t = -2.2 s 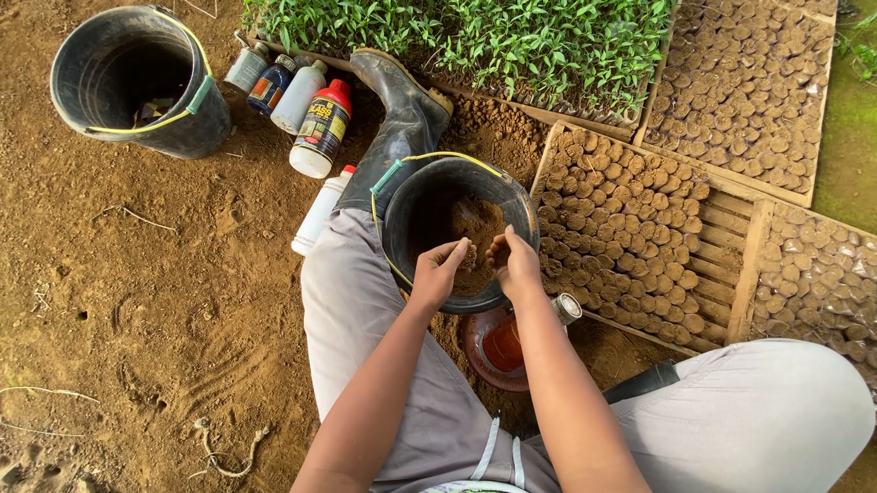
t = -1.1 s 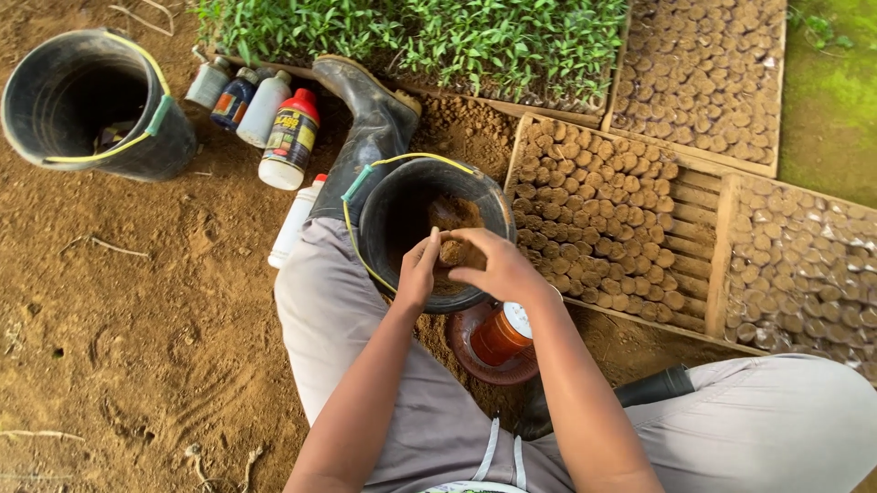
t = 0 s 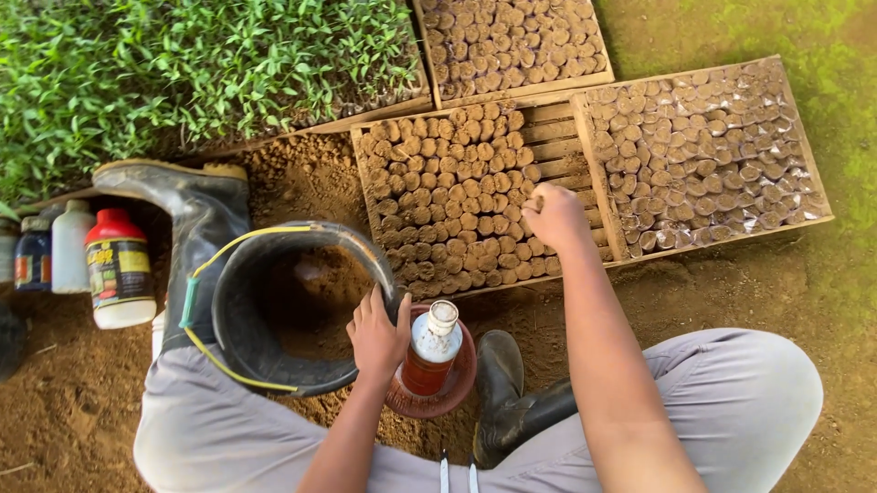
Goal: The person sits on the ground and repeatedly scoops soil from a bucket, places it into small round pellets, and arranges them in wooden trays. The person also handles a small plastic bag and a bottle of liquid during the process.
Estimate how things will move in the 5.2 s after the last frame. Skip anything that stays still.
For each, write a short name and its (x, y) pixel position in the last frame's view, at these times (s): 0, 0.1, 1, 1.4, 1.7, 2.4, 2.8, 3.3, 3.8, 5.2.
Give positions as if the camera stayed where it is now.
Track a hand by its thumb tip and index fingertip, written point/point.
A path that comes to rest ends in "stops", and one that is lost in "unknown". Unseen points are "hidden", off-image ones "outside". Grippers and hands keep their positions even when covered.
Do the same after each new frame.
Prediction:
small soil-filled plastic bag: (532, 205) (549, 196) (544, 192) (540, 193) hidden hidden hidden hidden hidden hidden
small plastic seedling bag: hidden hidden hidden hidden hidden hidden (314, 276) (319, 298) (318, 314) (329, 298)
left hand: (408, 297)/(379, 286) (409, 295)/(379, 286) (406, 306)/(372, 292) (405, 306)/(371, 294) (390, 302)/(365, 294) (365, 336)/(341, 328) (327, 342)/(317, 334) (308, 323)/(303, 314) (319, 324)/(298, 306) (318, 327)/(319, 318)
right hand: (528, 213)/(534, 204) (541, 204)/(550, 194) (537, 192)/(541, 187) (543, 188)/(551, 184) (464, 187)/(474, 179) (357, 262)/(346, 269) (331, 295)/(329, 284) (331, 299)/(338, 278) (331, 315)/(326, 299) (341, 280)/(347, 270)

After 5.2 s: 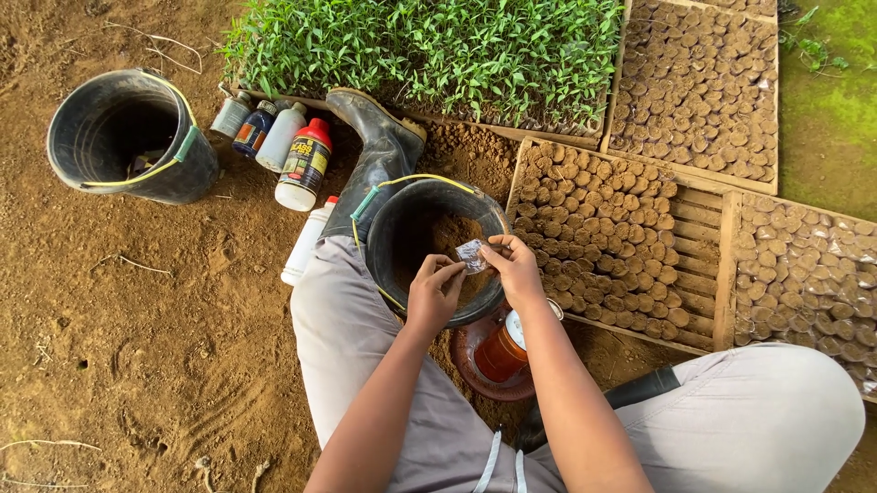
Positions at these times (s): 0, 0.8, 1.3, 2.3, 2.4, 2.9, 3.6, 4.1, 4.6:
small plastic seedling bag: (471, 256) (465, 254) (441, 257) (450, 262) stops
left hand: (460, 271)/(463, 266) (457, 284)/(465, 267) (439, 298)/(445, 270) (442, 297)/(451, 274) (444, 298)/(452, 277) (446, 299)/(453, 278) (448, 298)/(454, 277) stops
right hand: (483, 248)/(489, 243) (480, 246)/(483, 244) (449, 298)/(454, 278) (460, 263)/(460, 247) (460, 266)/(457, 250) (464, 267)/(452, 245) (470, 273)/(455, 260) (465, 303)/(451, 294) (467, 264)/(461, 254)

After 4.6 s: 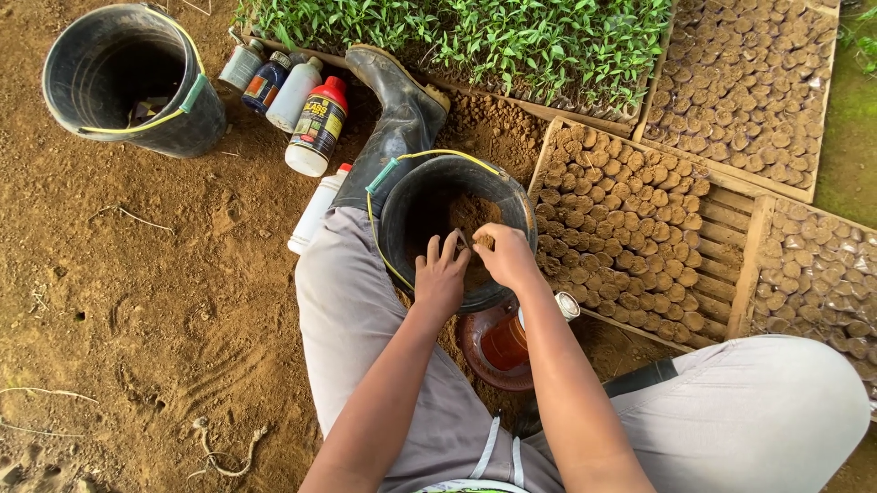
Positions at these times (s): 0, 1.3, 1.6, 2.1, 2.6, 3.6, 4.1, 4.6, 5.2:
small plastic seedling bag: (460, 242) (476, 242) (478, 243) (452, 234) (461, 248) stops
left hand: (453, 277)/(465, 254) (475, 287)/(482, 250) (491, 270)/(464, 224) (461, 241)/(465, 231) (468, 257)/(469, 237) (473, 260)/(466, 235) stops
right hand: (481, 248)/(476, 237) (487, 236)/(479, 230) (486, 233)/(476, 227) (480, 236)/(476, 218) (469, 244)/(464, 239) (476, 233)/(471, 241) (472, 233)/(466, 252) (469, 232)/(463, 251) (456, 291)/(456, 282)

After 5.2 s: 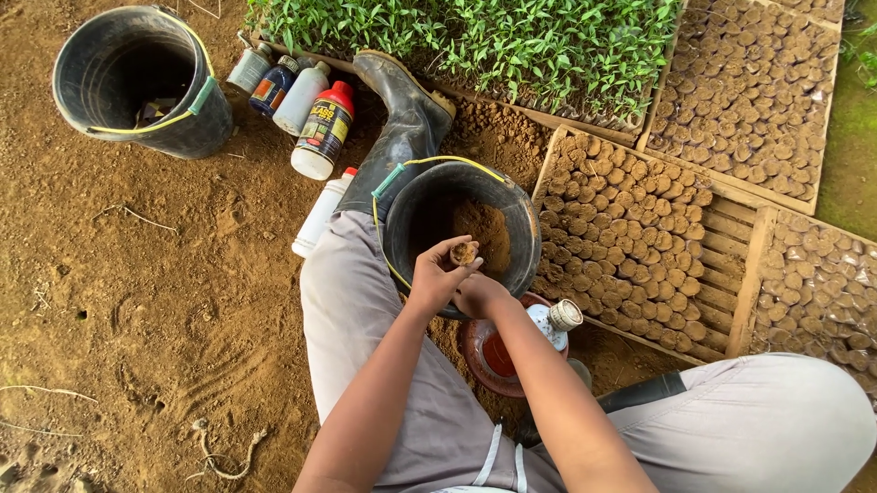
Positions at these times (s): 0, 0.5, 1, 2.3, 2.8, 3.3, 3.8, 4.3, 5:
left hand: (478, 263)/(469, 236) (474, 261)/(463, 234) (484, 270)/(474, 243) (484, 267)/(477, 241) (478, 263)/(473, 239) (479, 263)/(476, 241) (478, 263)/(477, 241) (475, 250)/(472, 240) (466, 245)/(470, 241)
right hand: (458, 297)/(459, 287) (470, 266)/(469, 260) (530, 197)/(506, 215) (500, 212)/(481, 234) (460, 252)/(469, 224) (464, 244)/(468, 225) (464, 245)/(468, 228) (495, 223)/(488, 221) (462, 292)/(457, 293)

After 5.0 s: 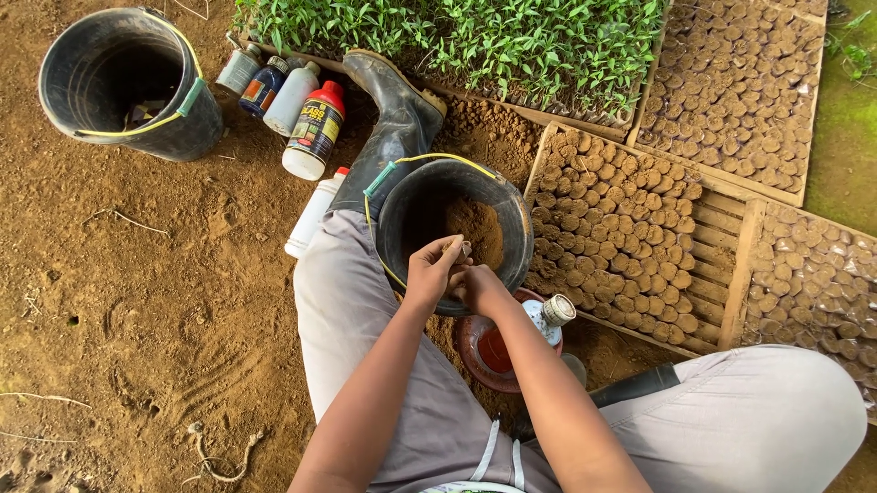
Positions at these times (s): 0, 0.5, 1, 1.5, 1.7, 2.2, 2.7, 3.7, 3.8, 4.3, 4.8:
left hand: (459, 242)/(463, 238) (445, 229)/(467, 237) (438, 226)/(469, 235) (425, 226)/(467, 233) (427, 225)/(469, 232) (435, 227)/(470, 234) (464, 246)/(466, 239) (464, 244)/(459, 239) (462, 241)/(459, 240) (476, 238)/(473, 241) (467, 216)/(474, 226)
right hand: (456, 289)/(452, 290) (523, 198)/(497, 213) (496, 207)/(470, 221) (480, 214)/(461, 212) (464, 240)/(469, 220) (460, 243)/(466, 220) (485, 226)/(477, 221) (452, 278)/(463, 285) (448, 277)/(462, 285) (465, 281)/(469, 289) (463, 275)/(464, 276)

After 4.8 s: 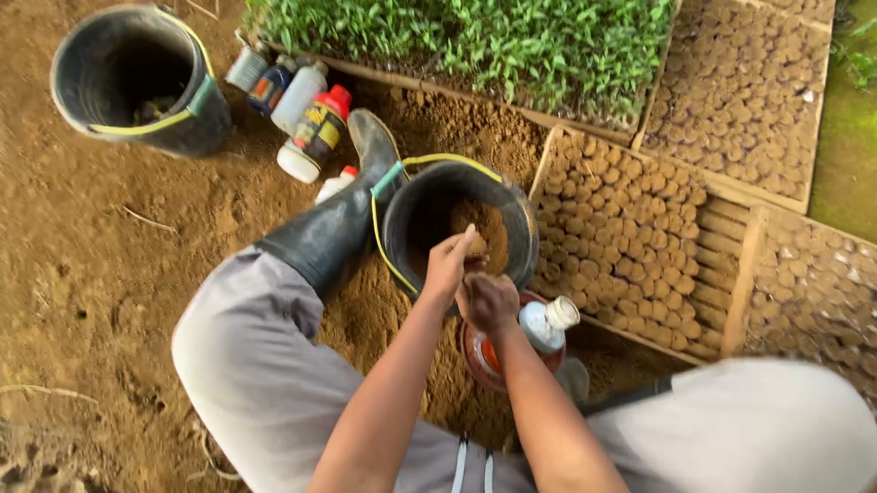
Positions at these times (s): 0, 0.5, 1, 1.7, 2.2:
small plastic seedling bag: (474, 251) (478, 248) (479, 275) (653, 291) (697, 346)
left hand: (474, 228)/(481, 238) (457, 219)/(482, 235) (458, 240)/(489, 257) (505, 290)/(490, 279) (509, 287)/(494, 278)
right hand: (469, 287)/(469, 288) (466, 291)/(476, 299) (494, 295)/(482, 266) (644, 293)/(650, 283) (691, 342)/(698, 344)

